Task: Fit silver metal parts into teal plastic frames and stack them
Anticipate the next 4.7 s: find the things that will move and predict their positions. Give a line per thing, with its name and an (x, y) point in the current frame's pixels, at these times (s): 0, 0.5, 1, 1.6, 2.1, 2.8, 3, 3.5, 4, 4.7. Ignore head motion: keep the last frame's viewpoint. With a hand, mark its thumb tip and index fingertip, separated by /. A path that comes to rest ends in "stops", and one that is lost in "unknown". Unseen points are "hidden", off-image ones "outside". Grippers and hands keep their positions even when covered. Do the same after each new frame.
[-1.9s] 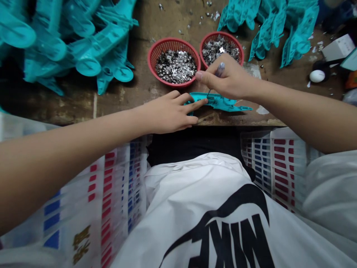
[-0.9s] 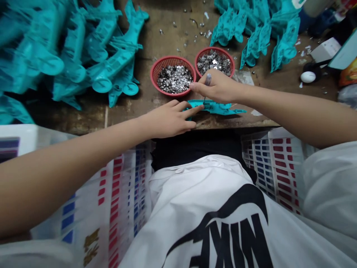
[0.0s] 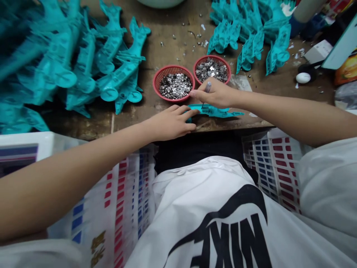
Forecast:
teal plastic frame: (189, 111) (189, 111) (189, 111) (181, 114) (184, 114) (183, 114) stops
left hand: (184, 129)/(191, 130) (185, 130)/(191, 131) (184, 130)/(191, 131) (185, 134)/(196, 114) (184, 134)/(198, 117) (184, 133)/(199, 119) (184, 133)/(199, 118) (184, 133)/(198, 116) (183, 132)/(196, 117) (183, 132)/(195, 114)

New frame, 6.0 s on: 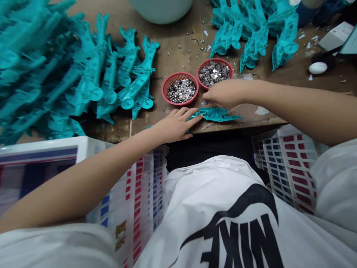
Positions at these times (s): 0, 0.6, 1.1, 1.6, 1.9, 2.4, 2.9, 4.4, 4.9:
small screwdriver with translucent handle: (205, 103) (206, 110) (204, 114) (204, 113) (206, 112) (206, 91) (215, 102) hidden hidden
left hand: (190, 134)/(201, 115) (190, 133)/(201, 115) (188, 131)/(199, 118) (189, 132)/(199, 118) (189, 132)/(199, 116) (189, 133)/(203, 114) (189, 134)/(204, 116) (168, 94)/(173, 86) (145, 90)/(142, 83)
right hand: (205, 105)/(205, 101) (203, 113)/(203, 106) (204, 119)/(202, 111) (202, 118)/(203, 111) (202, 116)/(205, 110) (198, 96)/(212, 99) (207, 101)/(216, 100) (214, 122)/(209, 110) (213, 111)/(211, 103)

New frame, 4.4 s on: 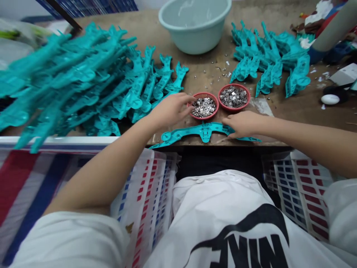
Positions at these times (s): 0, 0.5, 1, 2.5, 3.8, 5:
teal plastic frame: (173, 90) (176, 93) (169, 49) (219, 125) (215, 127) (215, 127)
left hand: (192, 109)/(196, 102) (171, 103)/(169, 98) (174, 75)/(173, 77) (200, 133)/(197, 127) (201, 124)/(201, 114) (203, 131)/(206, 131)
right hand: (228, 137)/(223, 125) (228, 127)/(226, 120) (220, 117)/(217, 114) (235, 129)/(236, 119) (235, 102)/(233, 102) (245, 92)/(239, 95)

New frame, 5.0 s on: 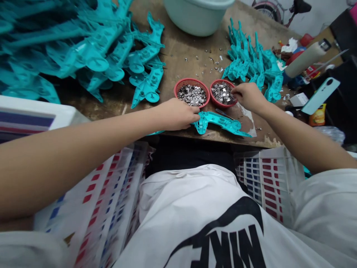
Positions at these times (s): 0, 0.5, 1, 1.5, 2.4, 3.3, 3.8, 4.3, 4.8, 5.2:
small silver metal clip: hidden hidden hidden hidden hidden hidden (230, 105) (228, 117) stops
left hand: (187, 123)/(190, 123) (187, 121)/(190, 122) (187, 121)/(190, 123) (187, 122)/(191, 125) (189, 124)/(192, 124) (184, 122)/(188, 105) (189, 115)/(188, 105) (189, 104)/(191, 105) (194, 111)/(196, 115) (194, 116)/(196, 119)
right hand: (233, 93)/(226, 95) (246, 122)/(245, 120) (243, 111)/(238, 112) (228, 120)/(223, 122) (227, 114)/(220, 115) (227, 104)/(223, 101) (226, 108)/(224, 104) (222, 121)/(224, 121) stops

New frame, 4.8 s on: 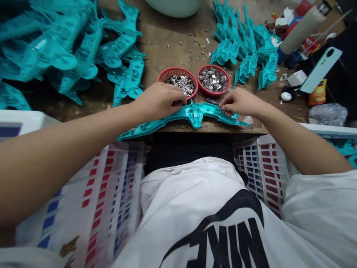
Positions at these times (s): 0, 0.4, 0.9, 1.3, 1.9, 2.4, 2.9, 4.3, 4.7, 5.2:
small silver metal clip: (221, 106) (220, 107) (221, 108) (205, 111) (203, 115) (216, 103) (217, 98) (219, 88) (207, 105) (203, 120)
small silver metal piece: (184, 103) (187, 106) (189, 98) (201, 113) (199, 141) (199, 141) hidden hidden (203, 113) (201, 120)
left hand: (182, 104)/(186, 108) (183, 109)/(187, 111) (191, 103)/(191, 97) (204, 112)/(203, 112) (207, 118)/(202, 112) (194, 153)/(203, 152) (201, 149)/(203, 144) (198, 112)/(206, 116) (207, 116)/(202, 110) (213, 119)/(203, 123)
right hand: (215, 110)/(217, 112) (217, 110)/(216, 109) (216, 110)/(218, 110) (204, 113)/(197, 111) (204, 119)/(199, 118) (206, 106)/(215, 102) (208, 102)/(215, 98) (212, 94)/(215, 86) (206, 108)/(202, 108) (201, 121)/(196, 121)

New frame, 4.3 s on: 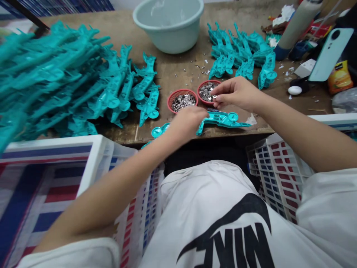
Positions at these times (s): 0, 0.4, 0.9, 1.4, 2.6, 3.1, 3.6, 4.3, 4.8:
small silver metal clip: (213, 97) (202, 113) (200, 126) (200, 128) (201, 130) (201, 123) (201, 122) (204, 129) hidden
small silver metal piece: hidden (196, 120) (191, 127) (190, 129) (194, 132) (196, 125) (194, 123) hidden hidden
left hand: (199, 120)/(208, 123) (201, 122)/(200, 118) (203, 124)/(200, 129) (204, 127)/(200, 131) (207, 130)/(201, 134) (205, 120)/(200, 125) (205, 120)/(203, 123) (209, 134)/(205, 134) (210, 138)/(202, 137)
right hand: (207, 103)/(209, 96) (201, 116)/(199, 116) (197, 127)/(194, 128) (199, 127)/(195, 129) (196, 133)/(199, 134) (194, 124)/(198, 124) (198, 126)/(201, 125) (204, 132)/(201, 134) (202, 139)/(205, 139)

